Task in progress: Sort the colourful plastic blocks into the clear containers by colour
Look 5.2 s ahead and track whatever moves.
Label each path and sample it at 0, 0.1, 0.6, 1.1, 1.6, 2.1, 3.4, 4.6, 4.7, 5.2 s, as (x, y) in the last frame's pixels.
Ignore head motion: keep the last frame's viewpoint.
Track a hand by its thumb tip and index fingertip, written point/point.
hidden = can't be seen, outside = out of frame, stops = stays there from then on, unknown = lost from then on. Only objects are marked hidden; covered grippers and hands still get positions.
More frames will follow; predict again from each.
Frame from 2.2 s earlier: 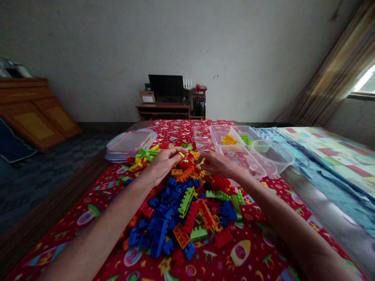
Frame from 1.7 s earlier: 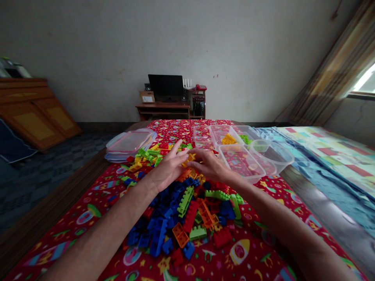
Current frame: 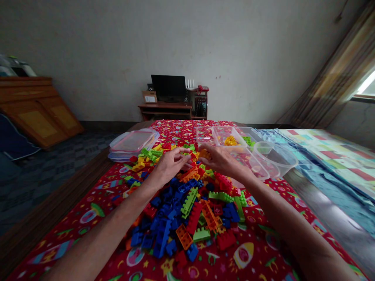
yellow blocks: (204, 155) (214, 143) (230, 140) hidden hidden hidden hidden hidden hidden hidden
long orange block: (189, 176) (189, 176) (191, 171) (195, 167) (204, 152) (204, 141) (206, 144) stops
first bunch of orange blocks: hidden hidden hidden hidden hidden hidden (184, 171) (167, 168) (168, 168) (175, 170)
left hand: (193, 157)/(192, 153) (192, 163)/(194, 158) (192, 178)/(195, 167) (192, 169)/(191, 161) (186, 170)/(189, 164) (176, 162)/(179, 160) (184, 167)/(188, 163) (174, 160)/(176, 151) (174, 159)/(175, 152) (186, 161)/(184, 154)
right hand: (201, 160)/(198, 154) (210, 147)/(209, 142) (226, 126)/(227, 121) (196, 174)/(195, 174) (207, 157)/(209, 160) (207, 142)/(214, 152) (197, 162)/(193, 164) (184, 175)/(185, 174) (184, 174)/(185, 172) (184, 171)/(178, 164)

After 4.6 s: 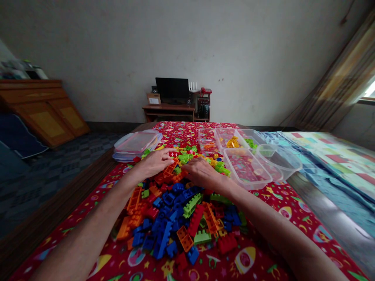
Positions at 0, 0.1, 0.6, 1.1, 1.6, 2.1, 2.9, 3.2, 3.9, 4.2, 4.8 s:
first bunch of orange blocks: (169, 169) (170, 169) (177, 171) (211, 128) (208, 147) (208, 147) (208, 147) (208, 147) (208, 147) hidden hidden
second bunch of orange blocks: hidden hidden hidden (162, 178) (162, 178) (162, 178) (162, 178) (165, 175) (191, 164) (201, 154) (209, 144)
left hand: (176, 161)/(178, 153) (176, 160)/(177, 153) (188, 163)/(186, 156) (159, 160)/(161, 157) (150, 169)/(146, 171) (156, 189)/(152, 182) (159, 165)/(157, 156) (171, 174)/(173, 159) (186, 161)/(183, 154) (183, 160)/(182, 156) (177, 179)/(177, 174)
right hand: (186, 176)/(186, 175) (186, 176)/(187, 174) (186, 173)/(180, 166) (215, 129)/(217, 127) (210, 145)/(206, 145) (233, 124)/(227, 127) (201, 166)/(204, 169) (204, 164)/(205, 168) (187, 170)/(184, 154) (199, 162)/(194, 148) (214, 135)/(213, 127)

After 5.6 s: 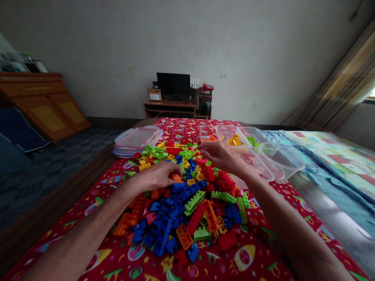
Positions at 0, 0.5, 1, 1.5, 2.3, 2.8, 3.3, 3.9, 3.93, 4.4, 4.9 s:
orange block: (176, 179) (189, 161) (211, 136) (210, 139) hidden hidden hidden hidden hidden hidden hidden
bunch of green blocks: hidden hidden hidden (182, 169) (193, 163) (200, 154) (203, 151) (199, 159) (199, 159) (235, 131) (254, 141)
left hand: (176, 181)/(180, 177) (186, 162)/(186, 160) (180, 169)/(184, 162) (181, 174)/(182, 169) (192, 162)/(189, 155) (187, 154)/(186, 149) (193, 160)/(192, 153) (198, 153)/(195, 151) (197, 152)/(196, 151) (182, 148)/(184, 149) (180, 148)/(183, 149)
right hand: (202, 152)/(197, 152) (195, 162)/(188, 156) (211, 129)/(211, 125) (217, 165)/(210, 163) (198, 158)/(186, 151) (201, 158)/(194, 152) (202, 153)/(200, 149) (195, 166)/(191, 162) (194, 165)/(192, 162) (230, 133)/(231, 135) (248, 122)/(250, 122)

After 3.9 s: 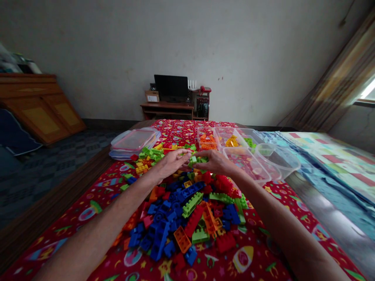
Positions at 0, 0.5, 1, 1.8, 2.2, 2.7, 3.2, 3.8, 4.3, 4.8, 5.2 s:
bunch of green blocks: (196, 161) (232, 132) (251, 142) stops
long red blocks: hidden hidden hidden (209, 179) (209, 179) (213, 178) (216, 164) (242, 151) (251, 171) stops
left hand: (195, 154)/(193, 153) (179, 150)/(181, 150) (178, 150)/(181, 150) (182, 176)/(188, 171) (184, 171)/(187, 167) (194, 185)/(199, 176) (194, 181)/(195, 177) (203, 190)/(203, 190) (188, 171)/(191, 174) (202, 181)/(204, 174) (210, 183)/(207, 168)
right hand: (192, 167)/(189, 163) (227, 134)/(228, 136) (245, 124)/(246, 124) (204, 172)/(199, 172) (197, 166)/(194, 163) (216, 180)/(207, 179) (210, 168)/(205, 167) (237, 149)/(230, 145) (236, 154)/(229, 149) (213, 174)/(209, 170) (203, 169)/(203, 161)

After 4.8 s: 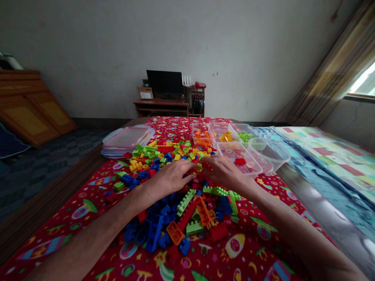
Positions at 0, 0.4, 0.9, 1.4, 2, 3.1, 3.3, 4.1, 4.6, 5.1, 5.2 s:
bunch of red blocks: (200, 176) (196, 171) (197, 161) (197, 160) (209, 158) (234, 158) stops
bunch of small yellow blocks: hidden hidden hidden hidden hidden hidden (189, 168) (188, 164) (189, 161) (194, 157) (197, 156)
left hand: (195, 175)/(198, 168) (202, 177)/(201, 162) (203, 170)/(200, 158) (201, 165)/(203, 158) (200, 167)/(199, 161) (193, 175)/(200, 175) (186, 171)/(192, 169) (182, 170)/(186, 165) (187, 174)/(188, 166) (188, 166)/(186, 162) (184, 162)/(181, 160)
right hand: (205, 169)/(202, 165) (196, 164)/(196, 156) (200, 160)/(200, 161) (202, 158)/(199, 158) (203, 159)/(204, 158) (234, 144)/(235, 140) (231, 140)/(229, 142) (195, 170)/(193, 168) (191, 163)/(188, 162) (194, 159)/(190, 159) (196, 158)/(193, 157)

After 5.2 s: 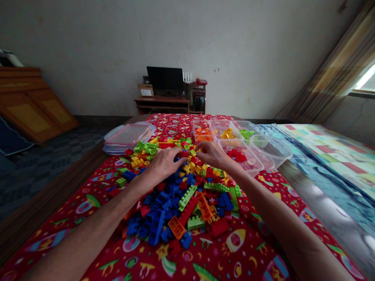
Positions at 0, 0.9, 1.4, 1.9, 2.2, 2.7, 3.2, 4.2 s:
bunch of small yellow blocks: (198, 152) (193, 157) (211, 138) (225, 134) stops
bunch of blue blocks: hidden hidden hidden hidden (189, 174) (185, 170) (175, 163) (186, 158)
left hand: (185, 159)/(182, 156) (188, 163)/(189, 152) (186, 160)/(190, 154) (186, 175)/(193, 169) (186, 177)/(192, 172) (184, 175)/(189, 168) (171, 172)/(173, 158) (179, 161)/(179, 162)
right hand: (197, 154)/(194, 154) (194, 162)/(192, 156) (201, 140)/(203, 141) unknown

